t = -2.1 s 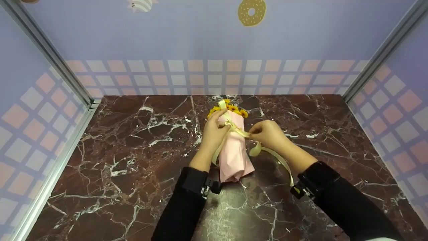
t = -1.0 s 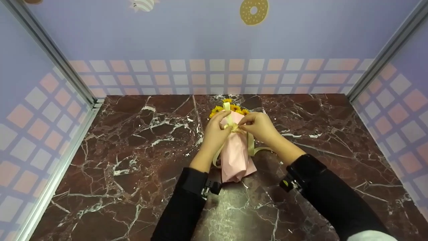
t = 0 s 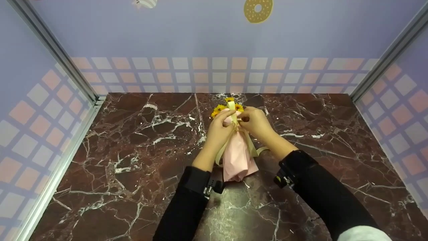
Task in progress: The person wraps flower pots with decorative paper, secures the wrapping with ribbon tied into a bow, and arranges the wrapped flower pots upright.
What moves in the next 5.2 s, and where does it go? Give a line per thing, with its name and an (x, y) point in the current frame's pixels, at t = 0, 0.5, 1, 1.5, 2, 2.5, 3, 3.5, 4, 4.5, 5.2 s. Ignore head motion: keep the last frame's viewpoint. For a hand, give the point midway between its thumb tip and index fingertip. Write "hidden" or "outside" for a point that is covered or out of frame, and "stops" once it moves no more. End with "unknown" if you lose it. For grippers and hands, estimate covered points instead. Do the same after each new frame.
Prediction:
pale yellow satin ribbon: (236, 124) (237, 122) (236, 122) (237, 121) (239, 121) (240, 120) (239, 122) (237, 123) (234, 126) (235, 129) (232, 135)
left hand: (232, 115) (232, 116) (230, 114) (224, 111) (223, 110) (223, 112) (221, 111) (214, 114) (206, 120) (199, 125) (194, 132)
right hand: (237, 118) (240, 117) (241, 116) (244, 115) (245, 115) (249, 114) (255, 108) (264, 110) (270, 115) (273, 122) (271, 130)

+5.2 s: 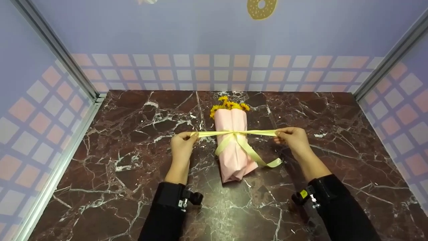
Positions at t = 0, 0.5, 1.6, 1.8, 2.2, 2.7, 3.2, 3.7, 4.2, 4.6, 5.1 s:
yellow flower pot wrapped in pink paper: (232, 140) (232, 140) (232, 140) (232, 140) (232, 140) (231, 140) (232, 139) (232, 138) (233, 137) (234, 119) (240, 100)
pale yellow satin ribbon: (233, 133) (232, 132) (232, 132) (232, 132) (232, 132) (232, 132) (232, 132) (232, 132) (234, 131) (237, 123) (241, 117)
left hand: (195, 130) (193, 128) (188, 130) (193, 131) (212, 139) (216, 137) (214, 140) (219, 130) (227, 129) (228, 119) (232, 107)
right hand: (273, 129) (271, 128) (271, 131) (267, 131) (254, 136) (241, 135) (234, 128) (232, 128) (234, 132) (238, 120) (245, 107)

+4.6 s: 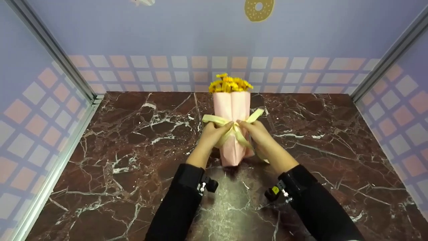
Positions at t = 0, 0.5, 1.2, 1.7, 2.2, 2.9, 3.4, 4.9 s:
yellow flower pot wrapped in pink paper: (232, 121) (237, 101) (244, 113) (241, 112) (233, 114) (231, 118) (229, 121) (229, 121)
pale yellow satin ribbon: (235, 125) (239, 119) (242, 130) (239, 129) (233, 134) (229, 138) stops
left hand: (226, 120) (230, 109) (237, 118) (233, 120) (228, 122) (224, 127) (224, 129) (214, 125)
right hand: (236, 121) (243, 109) (247, 119) (243, 119) (236, 123) (235, 129) (233, 131) (242, 120)

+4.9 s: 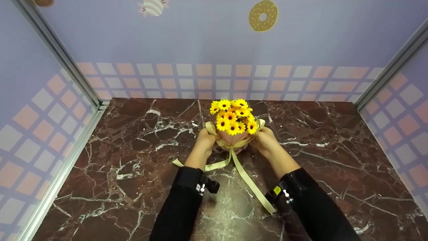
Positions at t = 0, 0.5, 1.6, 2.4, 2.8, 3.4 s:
pale yellow satin ribbon: (231, 148) (231, 145) (230, 136) (231, 146) stops
left hand: (218, 132) (217, 129) (200, 128) (197, 143) (200, 142) unknown
right hand: (246, 128) (245, 126) (261, 127) (263, 142) (262, 139) unknown

